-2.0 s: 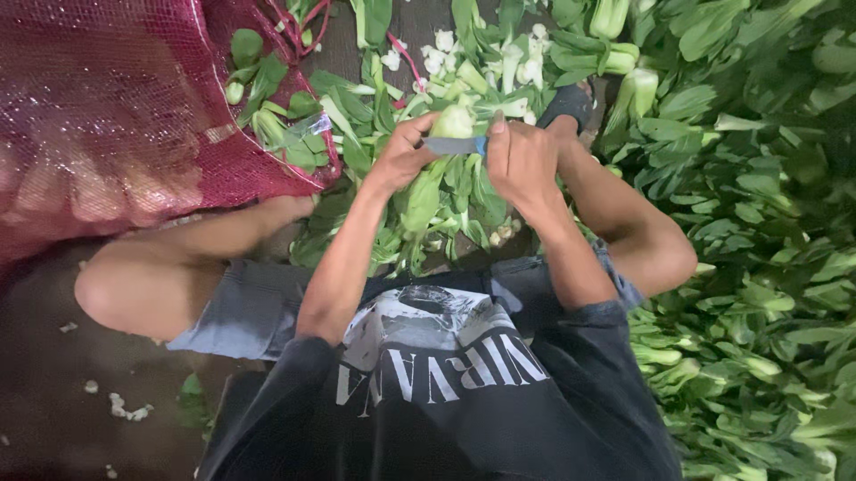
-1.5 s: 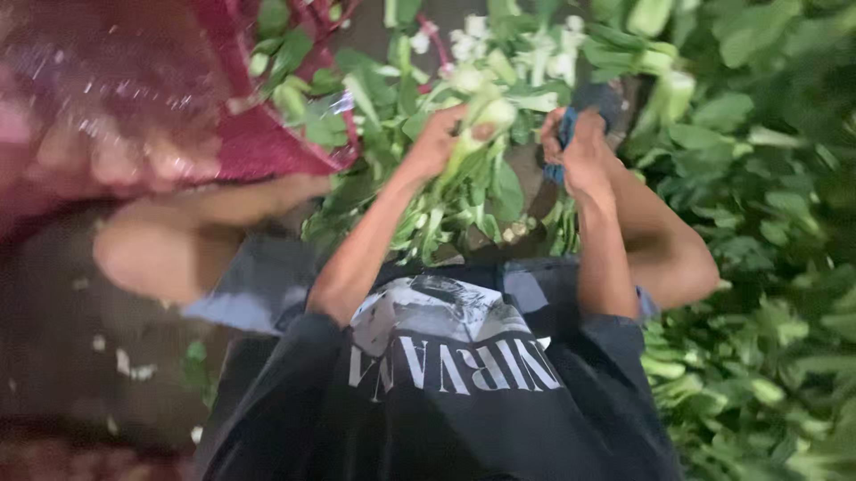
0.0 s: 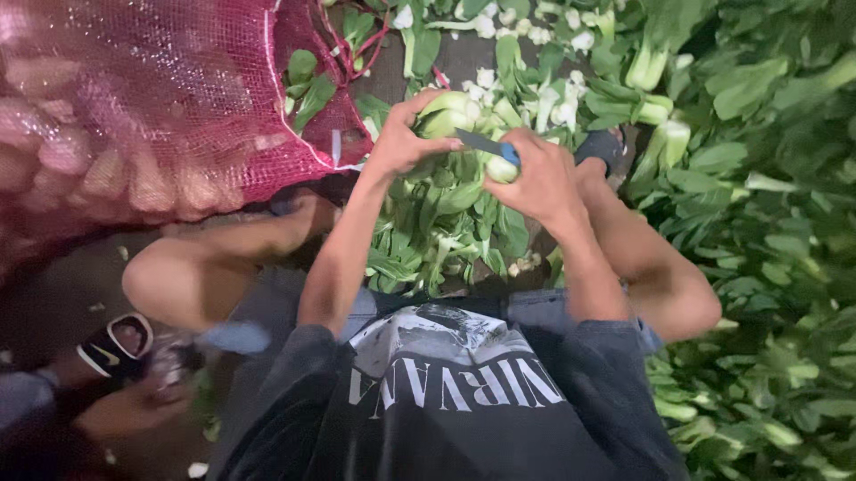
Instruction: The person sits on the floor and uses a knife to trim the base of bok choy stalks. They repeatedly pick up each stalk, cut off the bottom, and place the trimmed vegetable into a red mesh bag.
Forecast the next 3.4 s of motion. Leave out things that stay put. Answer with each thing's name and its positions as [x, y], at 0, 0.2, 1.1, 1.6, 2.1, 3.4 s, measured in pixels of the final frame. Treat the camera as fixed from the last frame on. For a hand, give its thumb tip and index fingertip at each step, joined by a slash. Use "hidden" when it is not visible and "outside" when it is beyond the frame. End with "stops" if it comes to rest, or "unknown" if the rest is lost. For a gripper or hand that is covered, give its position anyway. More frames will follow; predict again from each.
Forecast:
blue-handled knife: [503, 150] [493, 152] [513, 192] [509, 213] [506, 229] hidden
small bok choy head: [500, 168] [492, 172] [491, 204] [742, 240] hidden hidden
pale green bok choy head: [447, 118] [453, 133] [459, 191] hidden hidden hidden
pile of bok choy trimmings: [448, 207] [448, 207] [448, 207] [448, 207] [433, 193] outside
left hand: [458, 149]/[454, 100] [463, 165]/[462, 118] [451, 188]/[458, 170] [380, 131]/[386, 140] [372, 243]/[380, 240] outside/[246, 15]
right hand: [486, 176]/[502, 147] [482, 180]/[504, 152] [465, 217]/[485, 193] [708, 243]/[724, 214] [516, 175]/[517, 180] [542, 58]/[534, 73]

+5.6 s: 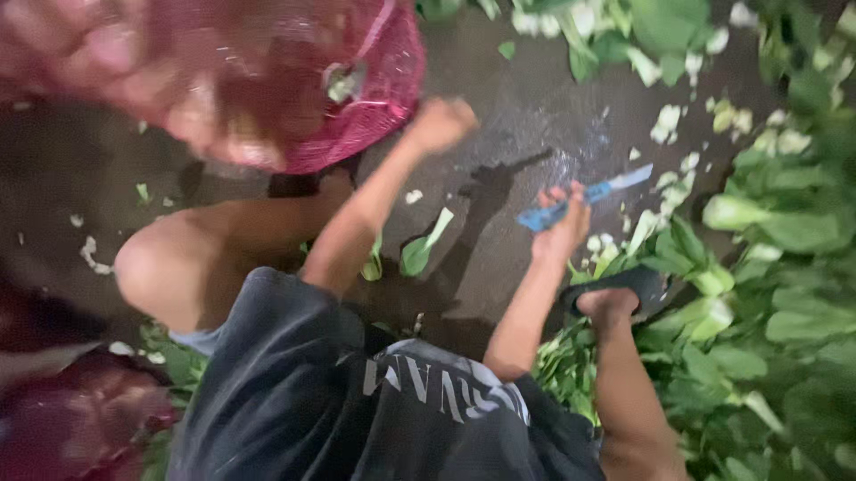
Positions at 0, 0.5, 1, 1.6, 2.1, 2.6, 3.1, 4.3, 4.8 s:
blue-handled knife: [583, 198] [577, 218] [530, 222] [521, 217] [528, 226] [563, 241] [591, 304] [530, 302] [507, 281]
red mesh bag: [234, 73] [208, 82] [200, 60] [183, 14] outside [241, 78] stops
bunch of bok choy: hidden hidden hidden hidden hidden [463, 80] [530, 306] [475, 304] [475, 304]
large bok choy head: hidden hidden hidden hidden hidden hidden hidden [473, 230] [491, 247]
left hand: [473, 114]/[468, 115] outside [354, 15]/[357, 1] [382, 18]/[384, 8] [374, 26]/[376, 19] [450, 103]/[451, 98] [509, 216]/[532, 191] [470, 272]/[483, 204] [492, 275]/[499, 219]
right hand: [583, 186]/[576, 176] [576, 215]/[567, 202] [524, 221]/[516, 212] [513, 214]/[504, 208] [526, 217]/[514, 211] [563, 235]/[553, 225] [597, 292]/[587, 282] [544, 303]/[525, 301] [527, 285]/[519, 295]

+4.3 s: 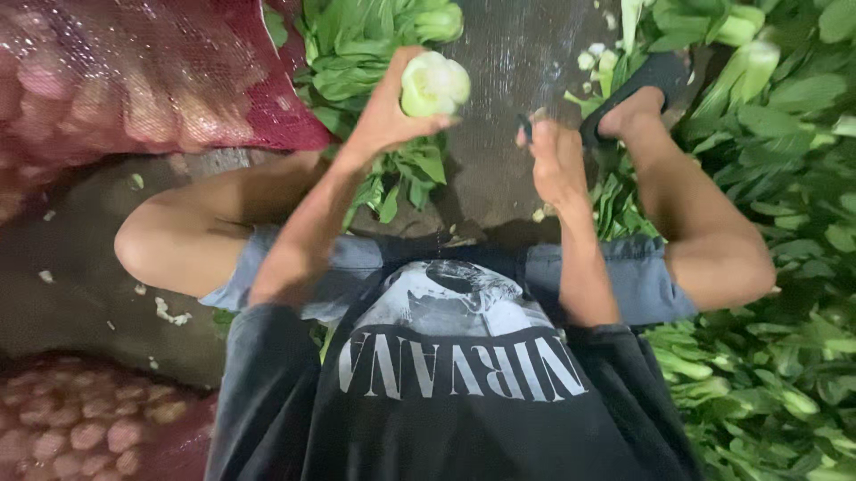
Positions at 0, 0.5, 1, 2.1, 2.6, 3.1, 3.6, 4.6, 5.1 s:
blue-handled knife: [527, 130] [493, 121] [483, 131] [552, 128] [691, 145] [645, 104] [530, 133] [560, 145] [576, 151]
large bok choy head: [432, 88] [459, 97] [448, 91] [527, 92] [665, 113] [592, 125] [502, 151] [536, 164] [563, 113]
medium bok choy head: hidden hidden hidden hidden [404, 131] [425, 94] [451, 77] [447, 100] [401, 157]
loose bok choy leaf: hidden hidden hidden [433, 116] [515, 139] stops
left hand: [450, 131]/[429, 58] [477, 127]/[451, 63] [475, 127]/[439, 67] [397, 90]/[421, 90] [455, 166]/[441, 153] [440, 111]/[426, 82] [465, 105]/[452, 52] [454, 111]/[468, 102] [423, 159]/[404, 120]
right hand: [538, 119]/[524, 134] [511, 110]/[514, 131] [503, 113]/[505, 131] [554, 87]/[560, 78] [741, 129]/[772, 73] [580, 147]/[615, 103] [490, 176]/[521, 122] [522, 156]/[527, 111] [683, 74]/[641, 52]

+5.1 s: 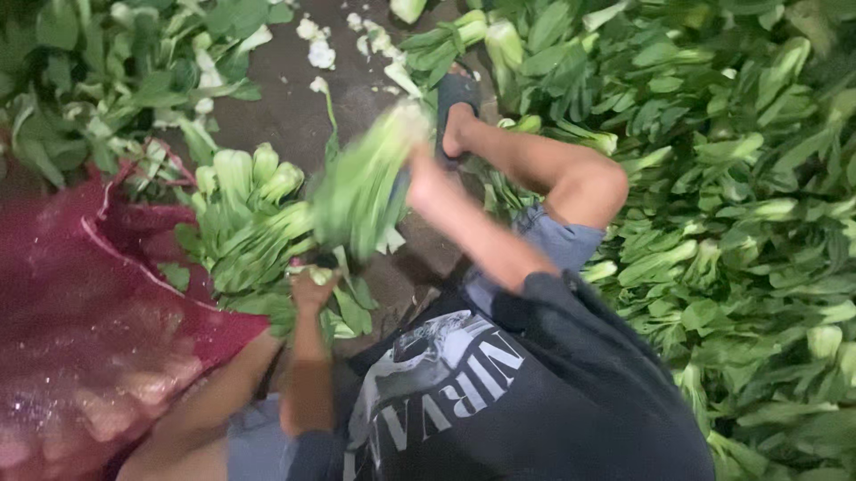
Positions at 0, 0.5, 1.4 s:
blue-handled knife: [401, 187] [453, 68] [386, 128]
medium bok choy head: [321, 278] [297, 226] [328, 178]
left hand: [336, 267]/[306, 252] [319, 228]/[294, 211] [361, 182]/[319, 161]
right hand: [410, 99]/[383, 105] [409, 43]/[420, 58] [385, 116]/[404, 131]

